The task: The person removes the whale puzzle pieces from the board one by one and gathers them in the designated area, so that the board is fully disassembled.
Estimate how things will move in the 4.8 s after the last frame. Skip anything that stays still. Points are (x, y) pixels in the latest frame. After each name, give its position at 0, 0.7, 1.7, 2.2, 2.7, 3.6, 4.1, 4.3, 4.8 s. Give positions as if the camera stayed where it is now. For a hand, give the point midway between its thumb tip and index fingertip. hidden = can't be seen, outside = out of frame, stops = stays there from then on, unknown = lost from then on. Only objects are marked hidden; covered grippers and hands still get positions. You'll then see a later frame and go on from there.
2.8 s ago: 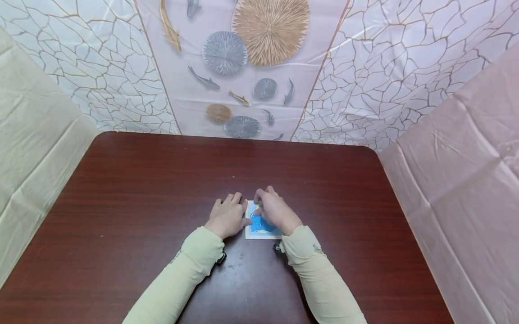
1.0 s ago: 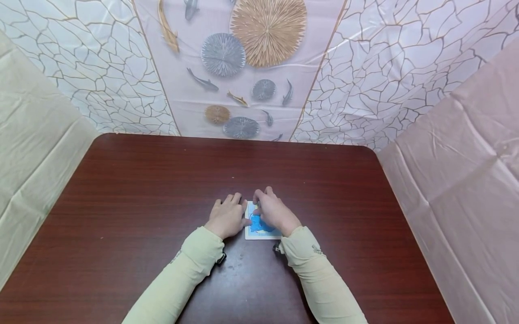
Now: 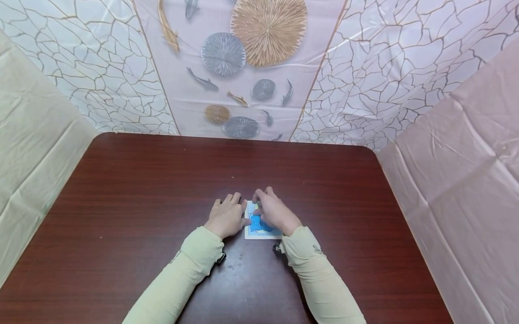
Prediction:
pale blue corner puzzle piece: (252, 208) (255, 211) (301, 205) (303, 209) stops
right hand: (261, 208) (260, 209) (305, 200) (307, 204) (306, 204) (306, 205) (282, 202) (272, 206) (270, 213)

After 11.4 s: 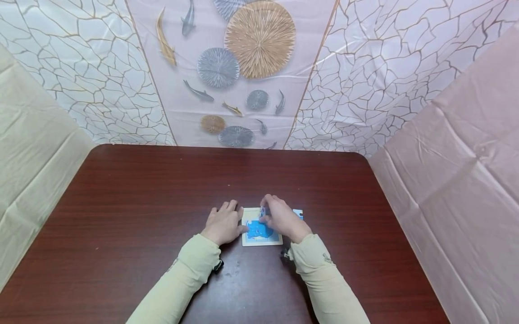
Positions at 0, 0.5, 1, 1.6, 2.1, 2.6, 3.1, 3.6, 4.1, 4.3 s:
puzzle piece with pink spot: (264, 212) (271, 214) (317, 209) (316, 214) stops
right hand: (265, 213) (274, 211) (318, 209) (321, 214) (319, 215) (318, 214) (307, 207) (273, 214) stops

